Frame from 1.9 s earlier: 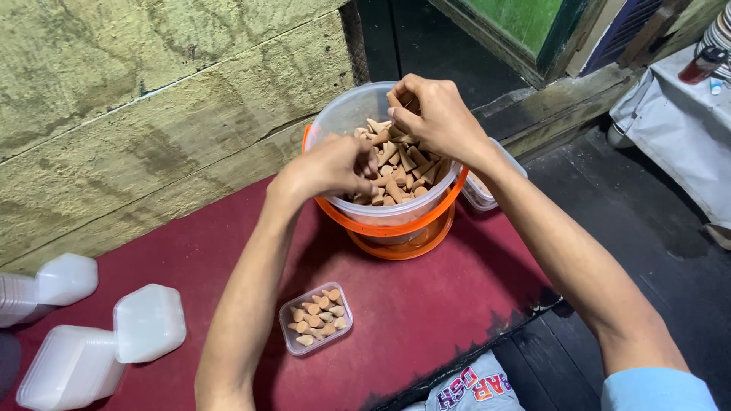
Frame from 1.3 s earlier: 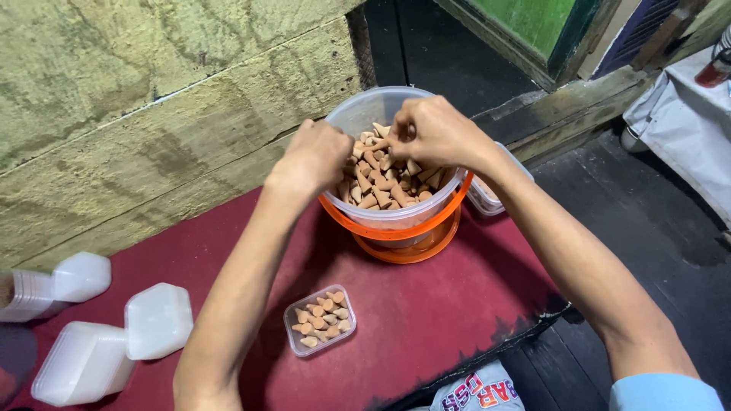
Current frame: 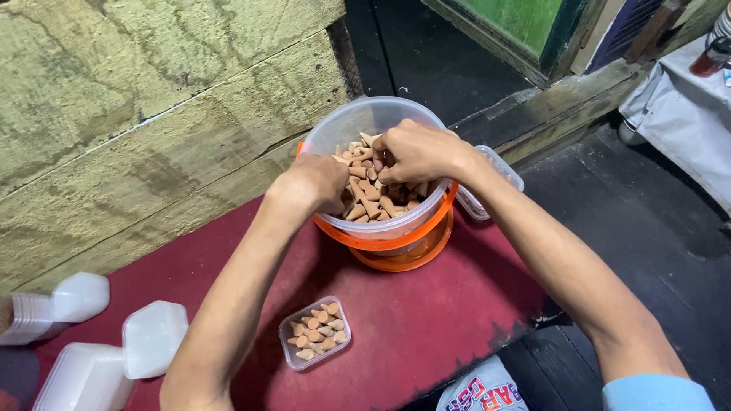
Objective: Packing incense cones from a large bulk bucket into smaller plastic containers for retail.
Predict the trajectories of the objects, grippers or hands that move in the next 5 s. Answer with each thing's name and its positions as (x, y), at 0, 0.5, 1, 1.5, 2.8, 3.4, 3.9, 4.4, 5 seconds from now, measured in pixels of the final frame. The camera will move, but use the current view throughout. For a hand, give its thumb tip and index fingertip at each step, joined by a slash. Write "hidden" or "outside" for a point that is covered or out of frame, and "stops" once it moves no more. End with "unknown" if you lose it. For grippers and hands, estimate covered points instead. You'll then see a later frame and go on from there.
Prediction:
tan incense cone: hidden hidden hidden hidden (327, 189) (310, 147) (312, 148) (320, 161) (313, 216)
tan incense cone: hidden hidden hidden hidden hidden hidden hidden (370, 168) (357, 189)
left hand: (341, 210)/(338, 191) (333, 210)/(333, 191) (336, 203)/(338, 190) (354, 169)/(352, 163) (334, 194)/(349, 177) (315, 163)/(317, 140) (314, 165)/(317, 143) (325, 172)/(329, 150) (309, 221)/(312, 201)
right hand: (382, 180)/(384, 169) (382, 175)/(383, 169) (382, 173)/(385, 170) (380, 174)/(384, 167) (375, 157)/(370, 156) (340, 223)/(327, 213) (348, 224)/(348, 223) (377, 171)/(356, 173) (363, 188)/(340, 167)

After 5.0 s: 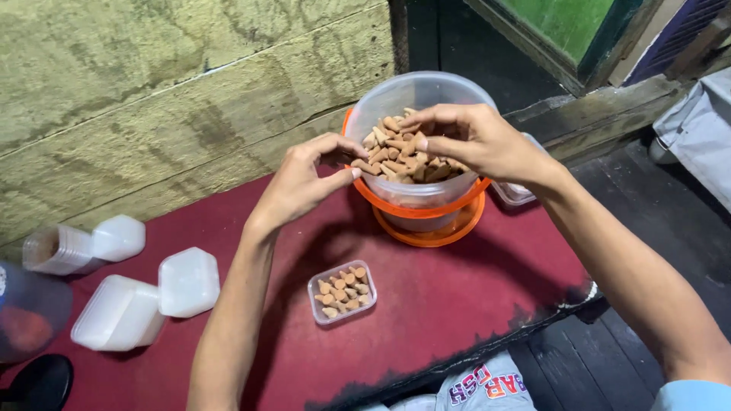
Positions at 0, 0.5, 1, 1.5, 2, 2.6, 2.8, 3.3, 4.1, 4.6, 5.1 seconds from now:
tan incense cone: (364, 167) (301, 277) (323, 297) (344, 295) hidden hidden hidden hidden hidden hidden hidden
tan incense cone: (411, 144) (353, 271) (350, 289) (356, 291) hidden hidden hidden hidden hidden hidden hidden
left hand: (360, 172)/(366, 153) (303, 280)/(310, 261) (324, 303)/(330, 289) (343, 302)/(345, 288) (333, 318)/(347, 299) (333, 315)/(344, 301) (339, 309)/(347, 299) (348, 299)/(348, 291) (351, 293)/(346, 288) (350, 297)/(342, 290) (344, 294)/(341, 291)
right hand: (417, 143)/(397, 122) (356, 277)/(341, 259) (354, 296)/(354, 289) (361, 298)/(368, 288) (362, 304)/(371, 300) (362, 296)/(365, 289) (364, 289)/(367, 287) (361, 288)/(364, 279) stops

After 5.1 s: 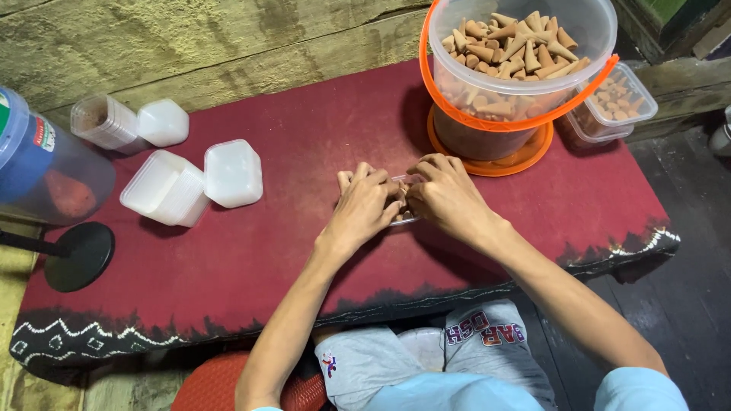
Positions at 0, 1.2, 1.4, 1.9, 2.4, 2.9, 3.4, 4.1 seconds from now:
left hand: (397, 208)/(394, 203) (371, 208)/(379, 192) (370, 209)/(374, 199) (355, 213)/(375, 194) (365, 185)/(376, 174) (443, 78)/(458, 72) (467, 34)/(481, 30) (482, 30)/(483, 37)
right hand: (411, 205)/(416, 197) (416, 208)/(417, 195) (413, 204)/(414, 194) (398, 211)/(392, 207) (427, 180)/(421, 173) (560, 53)/(554, 38) (532, 23)/(532, 17) (521, 33)/(519, 21)

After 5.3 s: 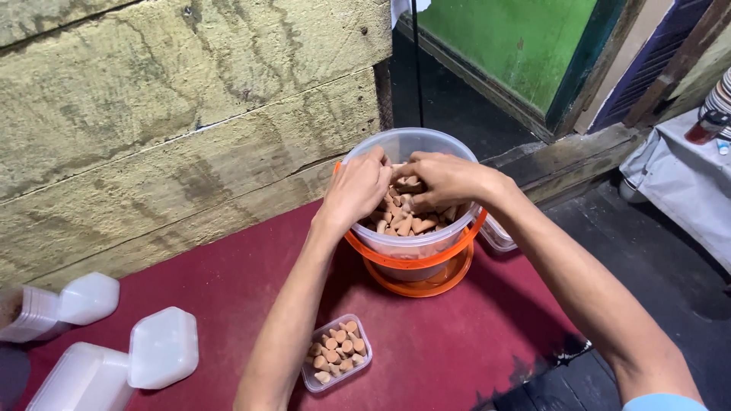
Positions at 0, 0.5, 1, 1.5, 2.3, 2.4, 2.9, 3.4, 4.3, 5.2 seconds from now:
left hand: (387, 170)/(386, 175) (376, 181)/(378, 180) (369, 173)/(374, 172) (372, 181)/(375, 180) (374, 188)/(381, 176) (375, 187)/(381, 172) (378, 191)/(383, 180) (370, 177)/(376, 178) (374, 172)/(371, 176) (378, 179)/(382, 171)
right hand: (408, 207)/(402, 186) (408, 190)/(407, 175) (408, 166)/(420, 180) (409, 171)/(416, 171) (409, 172)/(402, 167) (411, 169)/(404, 164) (413, 178)/(408, 170) (419, 174)/(418, 164) (423, 169)/(425, 164) (421, 167)/(419, 161)

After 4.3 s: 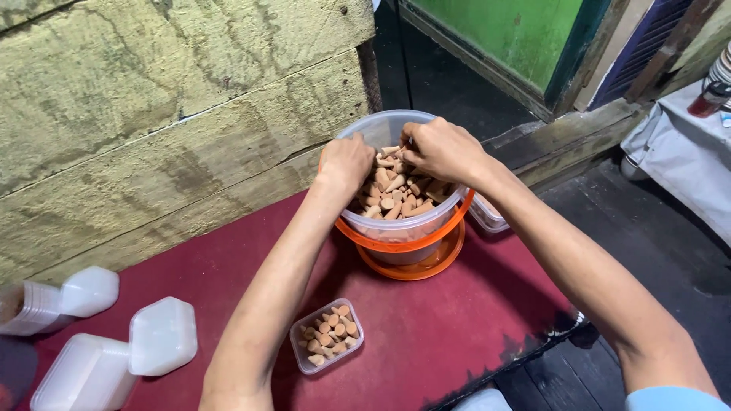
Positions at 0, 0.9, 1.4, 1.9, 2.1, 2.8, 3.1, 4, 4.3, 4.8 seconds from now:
left hand: (360, 157)/(358, 160) (363, 164)/(367, 156) (349, 180)/(350, 170) (346, 171)/(347, 162) (347, 175)/(346, 165) (346, 181)/(348, 170) stops
right hand: (406, 152)/(409, 146) (404, 150)/(403, 144) (374, 166)/(367, 169) (354, 171)/(366, 174) (365, 150)/(384, 162) (383, 216)/(377, 205) (385, 218)/(383, 208) (391, 193)/(382, 175) (394, 203)/(379, 195) (393, 213)/(391, 200)

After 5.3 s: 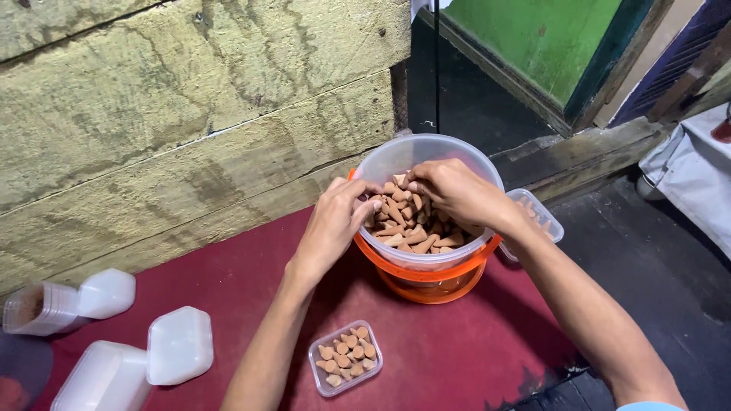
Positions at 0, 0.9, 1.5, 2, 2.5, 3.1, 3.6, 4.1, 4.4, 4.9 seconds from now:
tan incense cone: (383, 205) (383, 207) (381, 206) (382, 204) (383, 206) (383, 236) (350, 323) (318, 394) (323, 396) hidden
tan incense cone: hidden hidden hidden hidden (433, 182) (433, 226) (404, 316) (350, 381) (347, 380) hidden
left hand: (378, 206)/(381, 196) (380, 205)/(383, 196) (376, 207)/(379, 196) (377, 205)/(381, 195) (377, 205)/(382, 195) (376, 241)/(378, 219) (336, 321)/(341, 306) (314, 405)/(317, 384) (320, 406)/(321, 393) (328, 398)/(327, 390)
right hand: (404, 182)/(411, 189) (411, 223)/(395, 201) (418, 192)/(426, 184) (425, 194)/(426, 179) (428, 189)/(430, 187) (445, 236)/(425, 212) (407, 307)/(392, 303) (354, 385)/(349, 365) (355, 382)/(348, 371) (342, 388)/(342, 377)

